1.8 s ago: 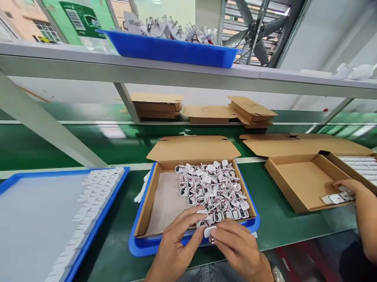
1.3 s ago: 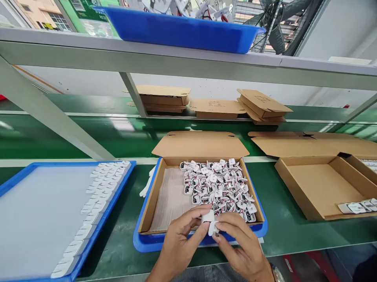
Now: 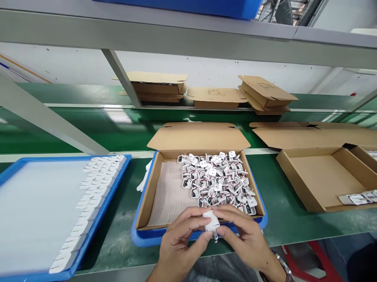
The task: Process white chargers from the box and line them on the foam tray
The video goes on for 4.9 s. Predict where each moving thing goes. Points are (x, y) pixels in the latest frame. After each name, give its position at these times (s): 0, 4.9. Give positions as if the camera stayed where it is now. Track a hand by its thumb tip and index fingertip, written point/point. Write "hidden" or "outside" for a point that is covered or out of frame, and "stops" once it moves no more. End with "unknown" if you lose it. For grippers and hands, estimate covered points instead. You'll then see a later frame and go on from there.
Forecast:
left hand: (207, 230)/(213, 222) (181, 188)/(179, 176)
right hand: (219, 230)/(211, 213) (235, 231)/(229, 220)

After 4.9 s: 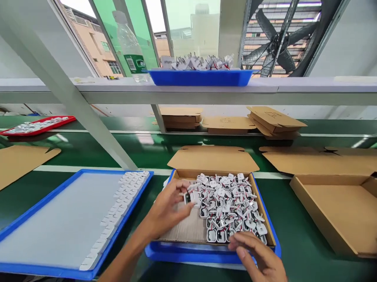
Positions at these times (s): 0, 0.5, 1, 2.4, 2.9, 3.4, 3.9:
white charger: (190, 197) (215, 233) (213, 235) (219, 240) stops
left hand: (192, 201)/(191, 190) (212, 242)/(217, 223) (209, 235)/(216, 230) (215, 244)/(219, 233) (216, 248)/(221, 237) (215, 248)/(219, 242) (215, 247)/(221, 241)
right hand: (238, 248)/(233, 237) (223, 240)/(218, 228) (214, 252)/(218, 246) (221, 256)/(220, 225) (224, 248)/(220, 227) (225, 253)/(220, 229) (223, 248)/(219, 227)

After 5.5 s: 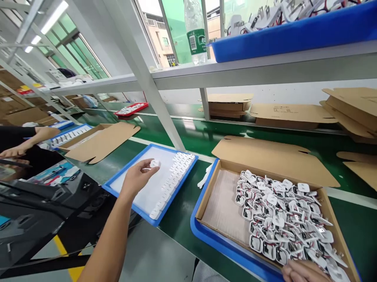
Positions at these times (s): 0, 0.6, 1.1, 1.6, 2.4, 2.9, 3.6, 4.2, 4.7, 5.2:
white charger: (155, 164) (167, 173) hidden hidden hidden hidden hidden hidden hidden hidden
white charger: (240, 200) (240, 200) (240, 200) (247, 215) (269, 264) (264, 261) (262, 251) (265, 247) (267, 247) (268, 254)
left hand: (162, 167)/(156, 163) (169, 174)/(169, 171) (181, 175)/(180, 166) unknown

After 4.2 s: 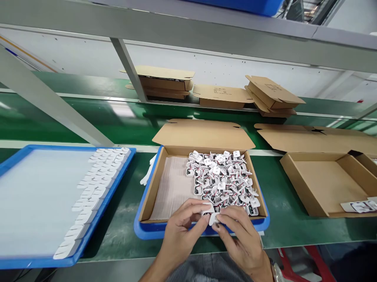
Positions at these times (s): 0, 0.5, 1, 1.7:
left hand: (207, 215)/(212, 209) (208, 221)/(215, 204) (210, 228)/(217, 215) (210, 230)/(220, 218)
right hand: (221, 224)/(216, 219) (219, 228)/(212, 220) (220, 225)/(215, 207) (221, 227)/(215, 208)

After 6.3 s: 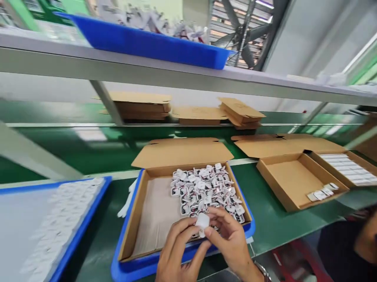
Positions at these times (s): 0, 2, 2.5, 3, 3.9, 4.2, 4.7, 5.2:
white charger: (175, 192) (175, 192) (175, 192) (172, 200) (199, 242) (198, 238) (200, 234) (203, 236)
left hand: (200, 239)/(200, 229) (5, 203)/(3, 205) (175, 198)/(170, 195) (171, 208)/(170, 193) (198, 247)/(199, 234) (197, 238)/(197, 237) (198, 244)/(201, 227) (199, 245)/(205, 231)

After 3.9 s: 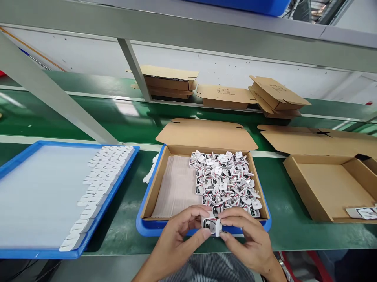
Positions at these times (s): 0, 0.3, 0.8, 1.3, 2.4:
left hand: (209, 230)/(211, 218) (209, 222)/(210, 221) (210, 228)/(215, 213) (210, 228)/(219, 218) (211, 230)/(218, 223)
right hand: (224, 233)/(220, 225) (221, 237)/(215, 230) (225, 231)/(216, 222) (222, 231)/(219, 208) (219, 231)/(217, 206)

